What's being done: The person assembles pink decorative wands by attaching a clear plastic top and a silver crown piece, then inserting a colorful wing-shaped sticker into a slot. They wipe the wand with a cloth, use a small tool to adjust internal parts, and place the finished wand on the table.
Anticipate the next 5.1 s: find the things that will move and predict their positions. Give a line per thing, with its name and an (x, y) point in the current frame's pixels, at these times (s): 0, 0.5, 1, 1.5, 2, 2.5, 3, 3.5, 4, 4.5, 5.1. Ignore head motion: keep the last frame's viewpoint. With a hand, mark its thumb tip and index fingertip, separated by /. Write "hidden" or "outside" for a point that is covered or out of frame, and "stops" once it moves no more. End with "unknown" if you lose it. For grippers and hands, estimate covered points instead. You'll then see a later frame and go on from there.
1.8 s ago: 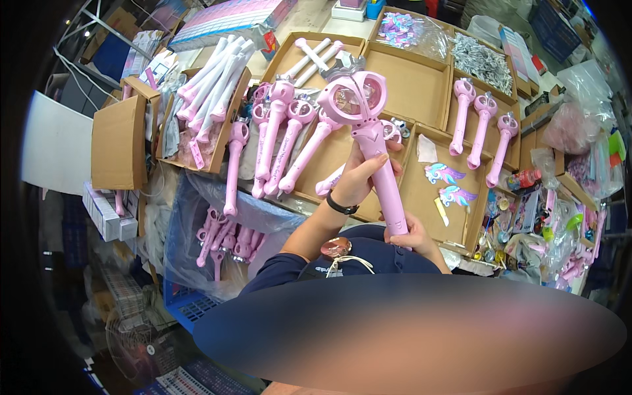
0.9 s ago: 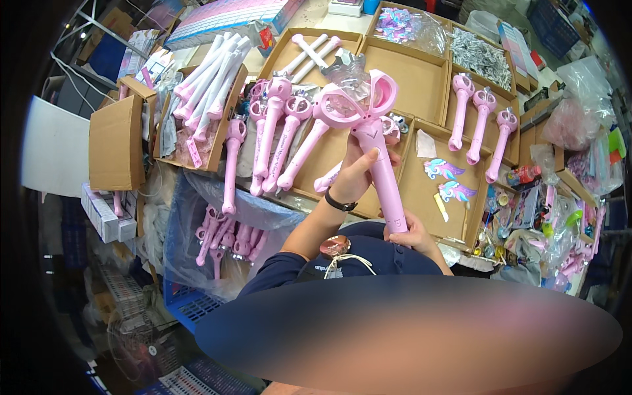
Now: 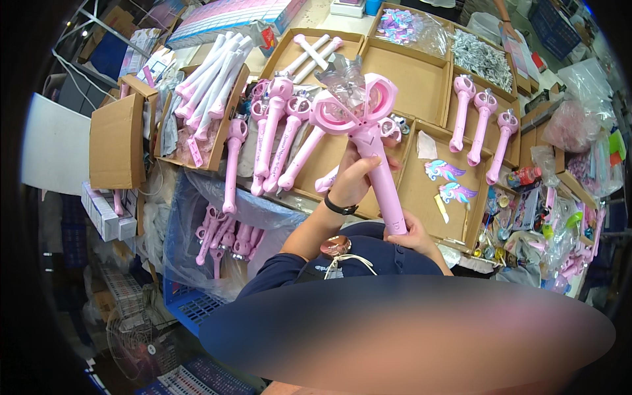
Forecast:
pink wand with silver crown: (370, 147) (370, 147) (370, 145) (369, 145) (367, 144) (367, 144) (363, 144) (331, 136) (332, 166) (346, 178) (358, 190)
small screwdriver: hidden hidden hidden hidden hidden (406, 188) (408, 191) (411, 195) (425, 202) stops
left hand: (377, 160)/(377, 131) (376, 159)/(376, 131) (328, 127)/(374, 110) (320, 124)/(374, 103) (315, 116)/(371, 105) (335, 123)/(362, 111) (325, 123)/(362, 109) (310, 109)/(334, 106) (328, 137)/(350, 162) (350, 152)/(364, 177) (366, 164)/(377, 189)
right hand: (388, 240)/(383, 216) (388, 239)/(384, 214) (387, 238)/(382, 212) (386, 238)/(384, 211) (381, 227)/(392, 197) (386, 223)/(400, 195) (389, 222)/(401, 194) (399, 214)/(406, 201) (442, 261)/(449, 257) (441, 262)/(445, 258) (443, 264)/(443, 259)

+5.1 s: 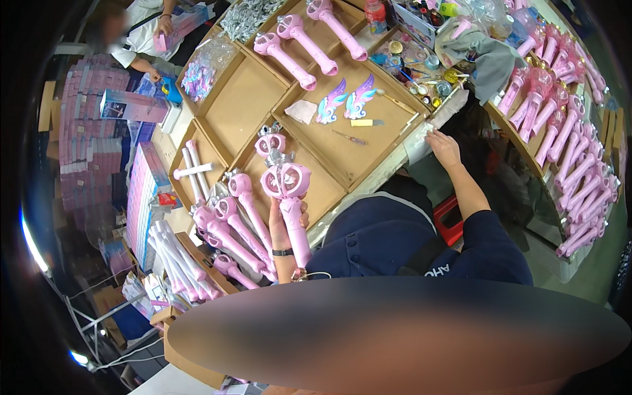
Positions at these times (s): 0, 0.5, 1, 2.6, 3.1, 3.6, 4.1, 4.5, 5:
pink wand with silver crown: (291, 212) (290, 211) (302, 199) (298, 176) (364, 131) (524, 108) (578, 146) hidden hidden
left hand: (271, 196)/(301, 193) (270, 197)/(300, 192) (282, 176)/(309, 178) (261, 169)/(289, 160) (378, 138)/(366, 118) (482, 169)/(488, 140) (438, 175)/(429, 153) (424, 191)/(409, 181) (349, 228)/(335, 222)
right hand: (432, 142)/(428, 139) (431, 142)/(430, 138) (374, 155)/(375, 152) (339, 238)/(339, 212) (409, 200)/(407, 176) (513, 171)/(514, 166) (563, 160)/(566, 169) (500, 101)/(503, 95) (355, 141)/(359, 130)

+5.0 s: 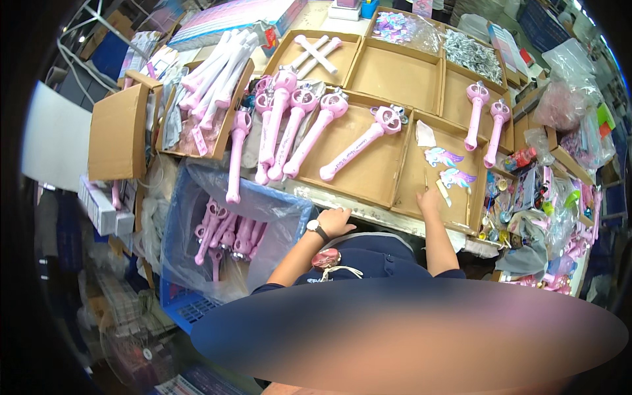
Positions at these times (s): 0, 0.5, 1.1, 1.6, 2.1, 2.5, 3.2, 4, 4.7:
pink wand with silver crown: (362, 142) (374, 135) (339, 138) (328, 145) (328, 137) (366, 150) (361, 152) (357, 158) (353, 138)
small screwdriver: (427, 185) (431, 194) (411, 174) (407, 177) (410, 172) (427, 95) (419, 128) (438, 177) (420, 202)
left hand: (355, 226)/(350, 211) (362, 158)/(360, 139) (358, 142)/(356, 119) (334, 138)/(350, 133) (322, 103)/(364, 111) (371, 123)/(394, 149) (381, 150)/(379, 135) (369, 156)/(370, 148) (339, 108)/(372, 129)
right hand: (420, 191)/(428, 189) (427, 204)/(429, 200) (409, 192)/(410, 180) (407, 194)/(408, 180) (425, 186)/(423, 173) (401, 128)/(435, 108) (406, 143)/(436, 128) (424, 179)/(439, 173) (431, 157)/(433, 155)

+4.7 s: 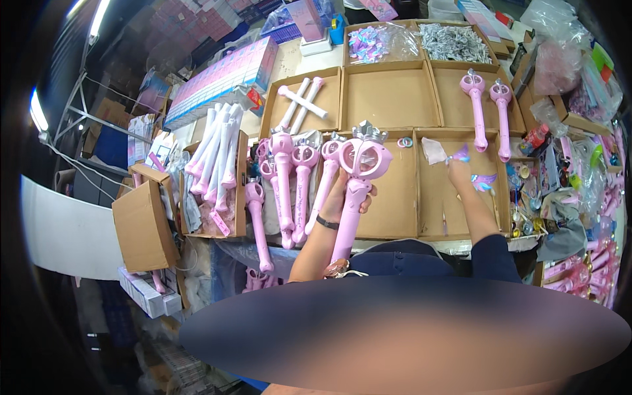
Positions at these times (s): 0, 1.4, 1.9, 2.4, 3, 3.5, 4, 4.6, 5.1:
pink wand with silver crown: (354, 197) (372, 209) (367, 202) (372, 208) (364, 210) (373, 209) (360, 207) (371, 211) (372, 212)
colorful wing piece: (458, 157) (452, 190) (458, 193) (447, 191) (439, 171) (453, 194) (452, 197) (446, 199) (448, 206)
left hand: (334, 166)/(374, 174) (357, 182)/(389, 201) (351, 171)/(376, 184) (380, 196)/(386, 189) (377, 199)/(377, 185) (384, 200)/(382, 185) (371, 197)/(373, 186) (382, 203)/(383, 190) (381, 204)/(384, 193)
right hand: (446, 168)/(448, 165) (404, 190)/(399, 199) (416, 198)/(405, 202) (404, 196)/(399, 199) (404, 190)/(398, 199) (402, 194)/(395, 199) (408, 202)/(403, 212) (400, 198)/(395, 204) (405, 204)/(400, 211)

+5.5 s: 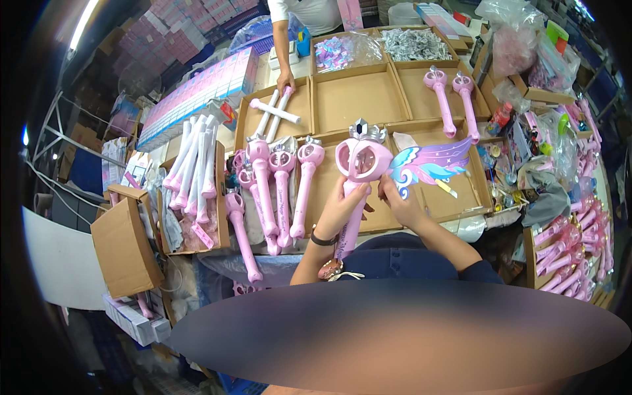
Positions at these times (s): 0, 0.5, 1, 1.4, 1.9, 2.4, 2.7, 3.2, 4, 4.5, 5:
pink wand with silver crown: (354, 197) (331, 200) (343, 199) (340, 199) (331, 197) (341, 199) (342, 201) (347, 204) (350, 203) stops
small screwdriver: (429, 208) (429, 208) (429, 208) (429, 208) (415, 194) (403, 180) (396, 189) (397, 186) (397, 189) stops
colorful wing piece: (427, 166) (417, 164) (421, 164) (413, 157) (422, 173) (445, 172) stops
left hand: (365, 187)/(361, 174) (299, 169)/(349, 171) (320, 165)/(364, 183) (313, 166)/(358, 184) (304, 167)/(344, 167) (320, 164)/(353, 170) (323, 165)/(354, 170) (333, 167)/(356, 174) (343, 177)/(354, 182) (347, 178)/(355, 182) unknown
right hand: (383, 177)/(379, 189) (386, 184)/(379, 193) (380, 179)/(371, 192) (371, 175)/(366, 183) (406, 199)/(415, 198) (415, 197)/(413, 189) (416, 199)/(411, 187) (414, 193)/(411, 184) (409, 190)/(407, 193) stops

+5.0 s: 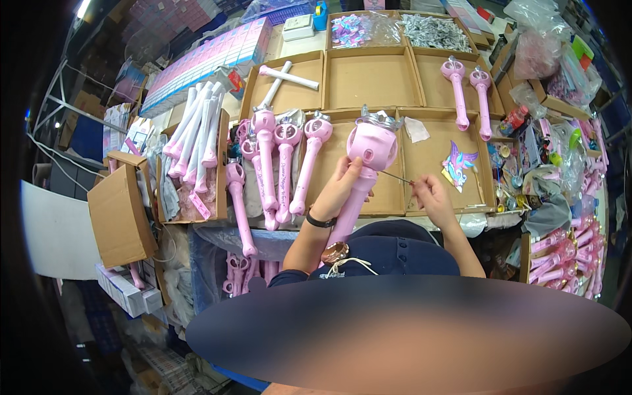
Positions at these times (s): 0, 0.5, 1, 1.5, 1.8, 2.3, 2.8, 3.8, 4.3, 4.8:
pink wand with silver crown: (360, 187) (361, 188) (318, 178) (311, 187) (314, 185) (319, 185) (328, 182) (347, 181) (349, 181) (342, 181)
small screwdriver: (407, 181) (407, 182) (427, 186) (427, 191) (427, 191) (427, 191) (432, 181) (387, 174) (391, 173) (370, 177)
colorful wing piece: (454, 164) (454, 164) (454, 164) (454, 164) (454, 164) (441, 169) stops
right hand: (415, 182)/(413, 185) (420, 177)/(413, 192) (431, 184)/(438, 182) (453, 186)/(456, 179) (457, 186)/(460, 177) (450, 179)/(458, 171) (429, 185)/(436, 189) (398, 183)/(397, 173) (398, 183)/(399, 174) (376, 187)/(378, 178)

